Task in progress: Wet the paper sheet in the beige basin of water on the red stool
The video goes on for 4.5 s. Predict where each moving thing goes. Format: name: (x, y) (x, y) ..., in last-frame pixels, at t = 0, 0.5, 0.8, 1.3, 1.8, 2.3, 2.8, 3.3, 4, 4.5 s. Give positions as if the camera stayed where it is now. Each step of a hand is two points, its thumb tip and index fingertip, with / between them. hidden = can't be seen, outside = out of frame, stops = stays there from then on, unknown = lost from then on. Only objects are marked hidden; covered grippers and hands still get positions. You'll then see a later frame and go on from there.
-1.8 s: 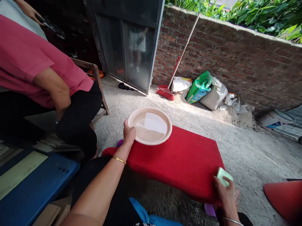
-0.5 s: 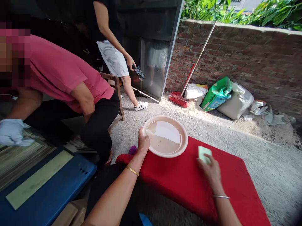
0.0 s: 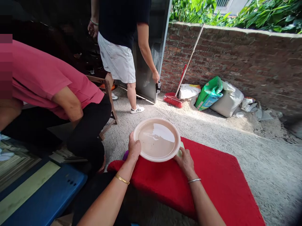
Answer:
light green scrub brush: (181, 149) (204, 148) (194, 146) (189, 143) (190, 147) (191, 151) (180, 169) (204, 169) (232, 196) (250, 216)
right hand: (177, 152)/(181, 148) (198, 150)/(204, 149) (191, 151)/(194, 147) (185, 146)/(188, 144) unknown

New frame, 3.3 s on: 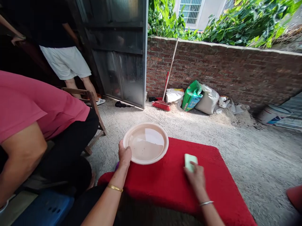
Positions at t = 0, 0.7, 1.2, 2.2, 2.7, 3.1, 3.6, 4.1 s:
light green scrub brush: (191, 163) (216, 182) (230, 195) (187, 202) (189, 184) (199, 180) (163, 176) (240, 190)
right hand: (186, 169)/(188, 165) (210, 186)/(214, 183) (222, 199)/(224, 194) (182, 214)/(184, 207) (183, 190)/(187, 187) (196, 189)/(198, 185) (160, 186)/(160, 181) (229, 186)/(234, 191)

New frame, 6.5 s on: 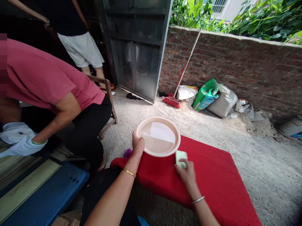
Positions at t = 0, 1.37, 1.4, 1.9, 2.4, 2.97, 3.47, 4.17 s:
light green scrub brush: (181, 159) (242, 195) (242, 195) (160, 180) (232, 174) (210, 168) (189, 155) (234, 168)
right hand: (176, 164)/(179, 162) (233, 191)/(238, 196) (233, 191)/(239, 197) (165, 194)/(159, 180) (224, 170)/(227, 173) (206, 174)/(209, 170) (185, 161)/(188, 157) (223, 164)/(230, 168)

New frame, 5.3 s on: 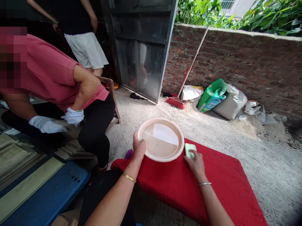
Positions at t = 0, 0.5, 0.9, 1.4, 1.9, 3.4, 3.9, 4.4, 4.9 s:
light green scrub brush: (191, 151) (197, 149) (202, 148) (174, 170) hidden outside (216, 216) (239, 206) (230, 190)

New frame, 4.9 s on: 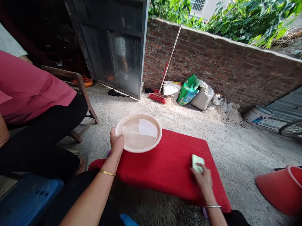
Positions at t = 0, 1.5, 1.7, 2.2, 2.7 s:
light green scrub brush: (198, 164) hidden (140, 172) (178, 170) (175, 165)

